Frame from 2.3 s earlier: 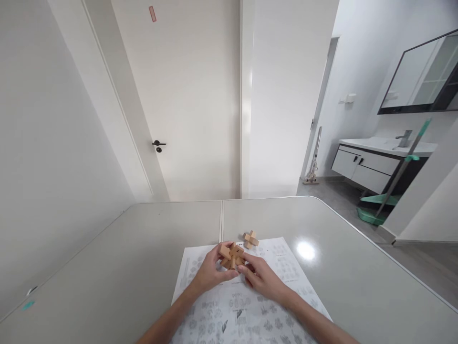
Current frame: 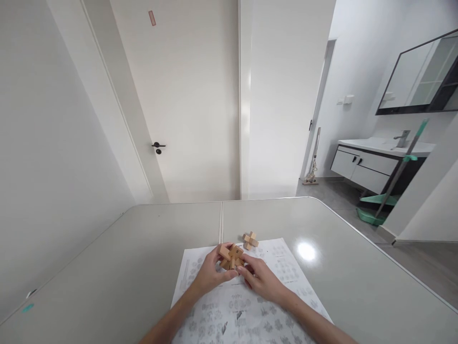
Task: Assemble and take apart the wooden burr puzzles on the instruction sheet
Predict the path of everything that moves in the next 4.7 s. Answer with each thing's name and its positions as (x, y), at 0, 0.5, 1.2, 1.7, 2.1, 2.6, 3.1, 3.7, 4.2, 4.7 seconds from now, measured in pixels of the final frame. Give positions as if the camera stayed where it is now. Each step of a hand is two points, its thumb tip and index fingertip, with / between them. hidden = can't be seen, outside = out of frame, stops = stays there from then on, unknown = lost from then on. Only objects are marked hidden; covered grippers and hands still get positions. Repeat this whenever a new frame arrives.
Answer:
left hand: (237, 272)/(234, 246) (237, 272)/(234, 246) (236, 272)/(234, 247) (235, 268)/(234, 247) (233, 267)/(233, 246) (232, 263)/(232, 244) (234, 262)/(234, 243) (234, 263)/(234, 243) (235, 265)/(233, 243) (236, 267)/(234, 241)
right hand: (238, 266)/(240, 273) (238, 267)/(239, 272) (238, 266)/(238, 272) (237, 266)/(239, 275) (237, 265)/(235, 270) (240, 265)/(234, 265) (241, 264)/(236, 262) (242, 263)/(238, 270) (242, 265)/(237, 267) (243, 262)/(237, 262)

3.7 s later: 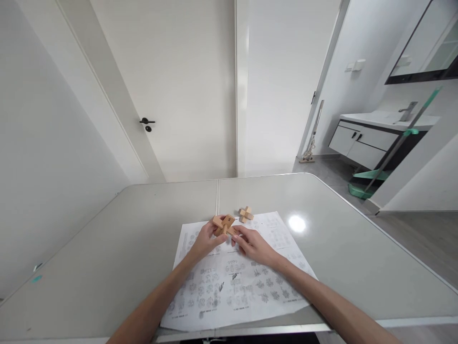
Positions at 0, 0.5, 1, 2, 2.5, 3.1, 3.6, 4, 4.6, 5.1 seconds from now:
large dark wooden burr puzzle: (224, 226) (224, 227) (225, 226) (224, 226) (225, 228) (226, 232) (226, 231) (231, 239) (219, 225) (220, 226)
left hand: (227, 235)/(227, 218) (228, 237)/(227, 218) (229, 239)/(228, 216) (229, 239)/(228, 216) (231, 240)/(229, 220) (234, 243)/(230, 218) (238, 248)/(227, 217) (243, 258)/(235, 221) (229, 233)/(216, 210) (230, 235)/(218, 211)
right hand: (234, 235)/(231, 241) (234, 236)/(230, 238) (235, 234)/(230, 234) (235, 228)/(234, 237) (235, 228)/(232, 226) (236, 229)/(238, 238) (236, 227)/(233, 229) (236, 228)/(230, 221) (229, 253)/(230, 229) (229, 251)/(227, 230)

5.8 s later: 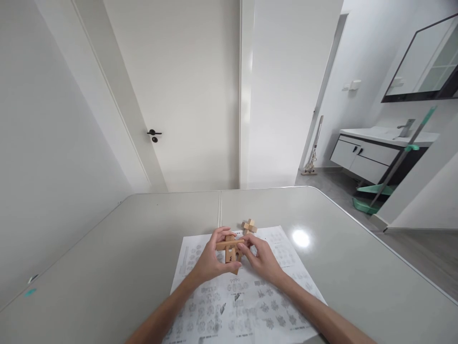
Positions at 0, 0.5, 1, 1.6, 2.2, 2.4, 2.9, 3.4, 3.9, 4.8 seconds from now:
large dark wooden burr puzzle: (230, 249) (232, 252) (231, 256) (234, 261) (238, 260) (238, 260) (236, 259) (238, 262) (231, 257) (198, 235)
left hand: (241, 266)/(231, 231) (243, 273)/(235, 235) (235, 254)/(244, 240) (236, 258)/(244, 255) (227, 246)/(227, 242) (229, 248)/(228, 245) (224, 244)/(227, 242) (249, 284)/(245, 244) (244, 278)/(242, 245) (208, 234)/(200, 228)
right hand: (240, 244)/(238, 247) (242, 243)/(240, 246) (244, 241)/(243, 245) (251, 232)/(251, 237) (248, 240)/(244, 250) (247, 242)/(248, 252) (243, 245)/(242, 248) (246, 243)/(241, 246) (246, 247)/(239, 241) (250, 236)/(249, 226)

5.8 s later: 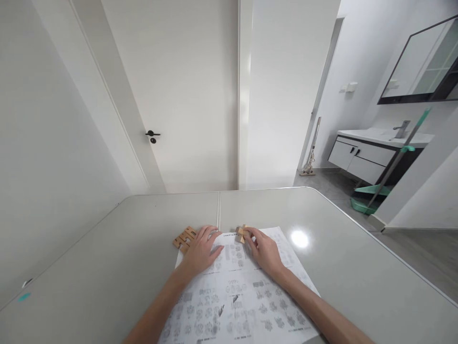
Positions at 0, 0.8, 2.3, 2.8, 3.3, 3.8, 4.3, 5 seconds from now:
small light wooden burr puzzle: (244, 234) (232, 252) (234, 250) (233, 244) (229, 240) (237, 253) (231, 248) (224, 251)
left hand: (222, 245)/(225, 235) (239, 270)/(239, 241) (229, 248)/(233, 239) (227, 241)/(229, 234) (222, 232)/(226, 234) (234, 246)/(241, 245) (226, 236)/(232, 238) (218, 232)/(216, 255)
right hand: (247, 236)/(244, 232) (236, 258)/(232, 257) (232, 262)/(229, 237) (236, 256)/(235, 241) (237, 262)/(239, 244) (240, 242)/(237, 242) (239, 255)/(229, 247) (233, 266)/(222, 262)

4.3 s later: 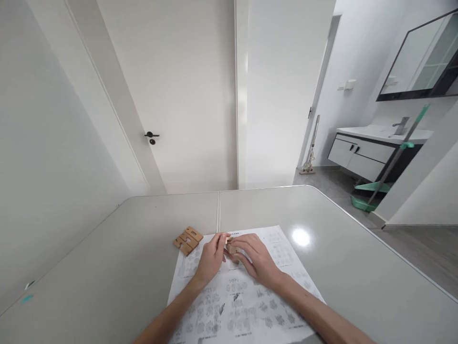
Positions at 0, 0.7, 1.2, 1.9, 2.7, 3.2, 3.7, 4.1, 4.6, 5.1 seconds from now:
small light wooden burr puzzle: (231, 247) (224, 250) (235, 251) (231, 254) (213, 243) (207, 245) stops
left hand: (226, 236)/(231, 237) (218, 231)/(216, 255) (225, 240)/(222, 251) (240, 264)/(232, 240) (219, 241)/(215, 234) (212, 249)/(214, 240) (188, 231)/(191, 227) (188, 232)/(193, 230) (182, 230)/(187, 230) (176, 241)/(181, 233)
right hand: (238, 254)/(229, 246) (233, 265)/(221, 261) (247, 235)/(242, 239) (241, 246)/(233, 242) (240, 251)/(233, 243) (239, 250)/(234, 243) stops

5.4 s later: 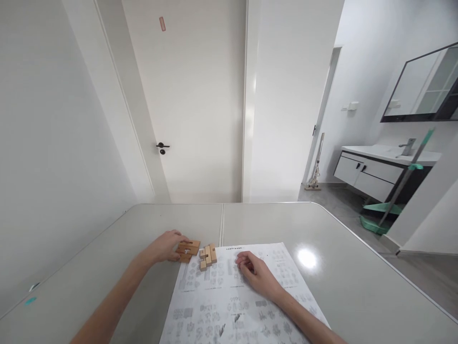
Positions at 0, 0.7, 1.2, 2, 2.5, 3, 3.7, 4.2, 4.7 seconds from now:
left hand: (180, 254)/(190, 244) (181, 256)/(186, 244) (184, 257)/(182, 244) (179, 255)/(179, 246) (178, 256)/(178, 245) (177, 254)/(178, 245) (175, 251)/(178, 243) stops

